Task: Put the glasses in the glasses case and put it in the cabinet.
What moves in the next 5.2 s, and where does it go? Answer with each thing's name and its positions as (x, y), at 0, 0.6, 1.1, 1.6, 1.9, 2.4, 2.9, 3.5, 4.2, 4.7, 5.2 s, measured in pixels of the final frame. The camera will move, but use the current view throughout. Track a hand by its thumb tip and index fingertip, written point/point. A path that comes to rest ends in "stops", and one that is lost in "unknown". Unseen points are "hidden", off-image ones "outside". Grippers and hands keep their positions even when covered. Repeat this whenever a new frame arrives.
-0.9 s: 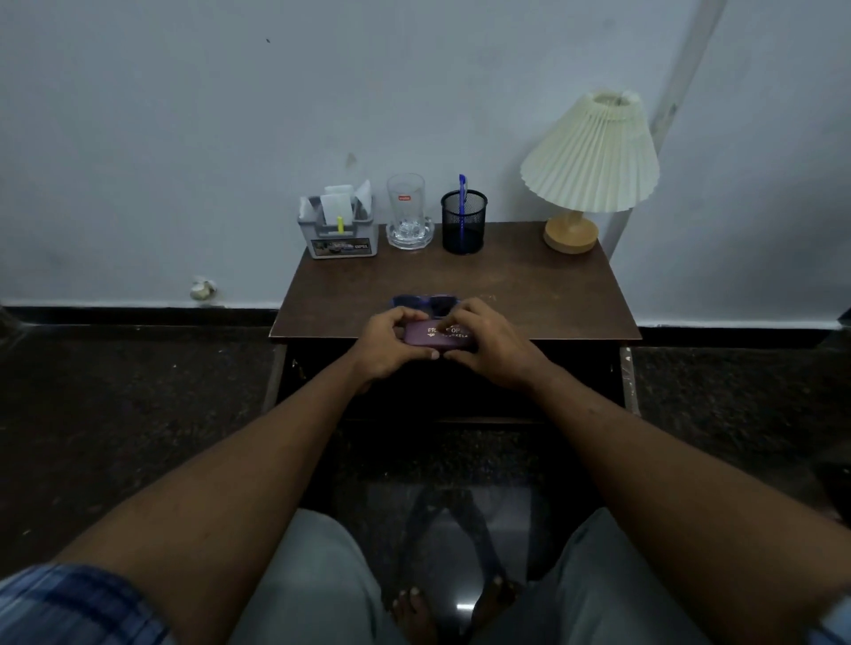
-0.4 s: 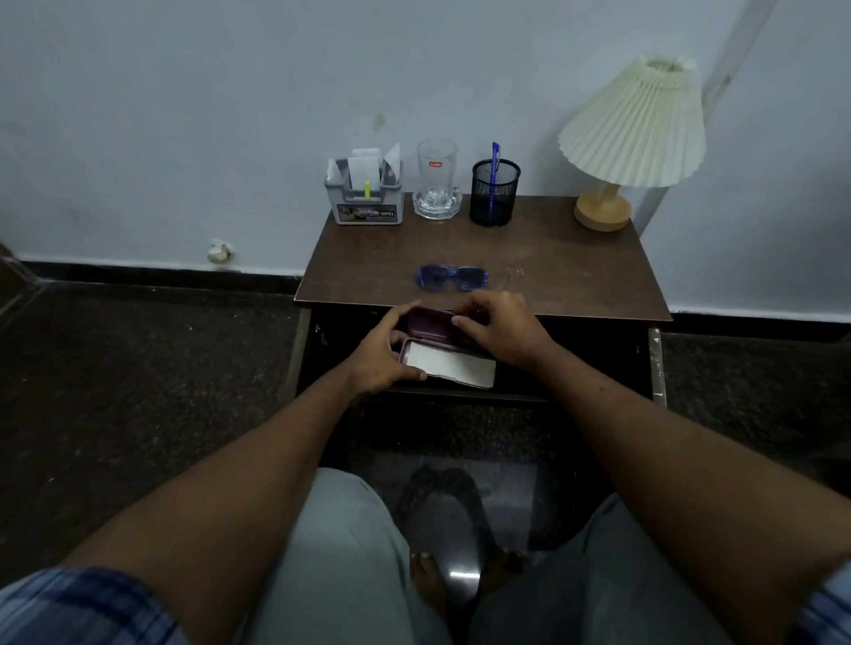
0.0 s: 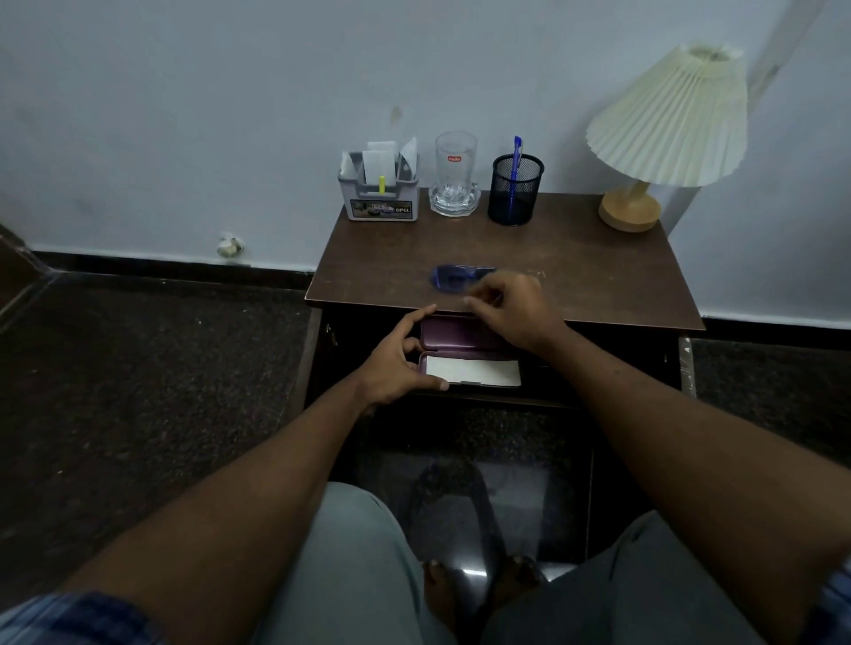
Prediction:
maroon glasses case: (471, 354) (462, 344) (465, 341) (462, 332) (473, 329) (476, 332) (485, 333) (516, 348) hidden hidden hidden
blue glasses: (463, 278) (460, 270) (449, 322) (459, 352) (470, 343) hidden hidden hidden hidden hidden hidden
left hand: (445, 391)/(434, 311) (443, 382)/(425, 305) (447, 378)/(427, 300) (453, 377)/(437, 300) (454, 367)/(440, 302) (457, 351)/(453, 325) (455, 321)/(457, 319) (487, 334)/(475, 336) (535, 353)/(526, 352) (533, 349)/(532, 349) (517, 358)/(519, 357)
right hand: (469, 302)/(470, 302) (469, 271)/(472, 269) (463, 322)/(457, 315) (472, 349)/(463, 338) (499, 304)/(505, 306) (508, 319)/(510, 323) (514, 316)/(517, 323) (542, 339)/(543, 342) (598, 343)/(602, 346) (589, 345)/(591, 344) (593, 349)/(592, 352)

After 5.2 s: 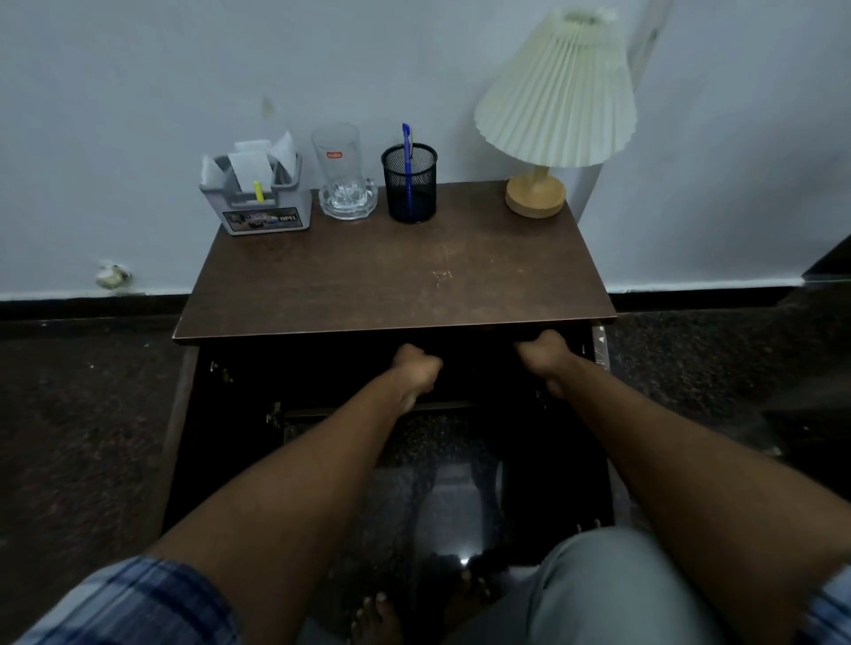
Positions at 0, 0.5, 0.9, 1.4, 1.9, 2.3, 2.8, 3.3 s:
brown wooden cabinet door: (206, 452) (206, 452) (203, 458) (220, 480) (279, 450) (291, 411) (303, 388) (300, 380)
brown wooden cabinet door: (585, 472) (585, 472) (594, 456) (560, 455) (525, 434) (515, 402) (507, 375) (504, 369)
left hand: (436, 368)/(439, 367) (316, 375)/(323, 383) (186, 471)/(160, 485) (223, 541)/(222, 569) (314, 477)/(316, 485) (355, 419)/(352, 429) (374, 371)/(366, 381) (377, 351)/(368, 361)
right hand: (513, 348)/(515, 350) (549, 380)/(564, 387) (561, 511)/(607, 506) (557, 525)/(544, 540) (493, 480)/(496, 491) (453, 433)/(458, 452) (428, 371)/(432, 394) (425, 351)/(428, 377)

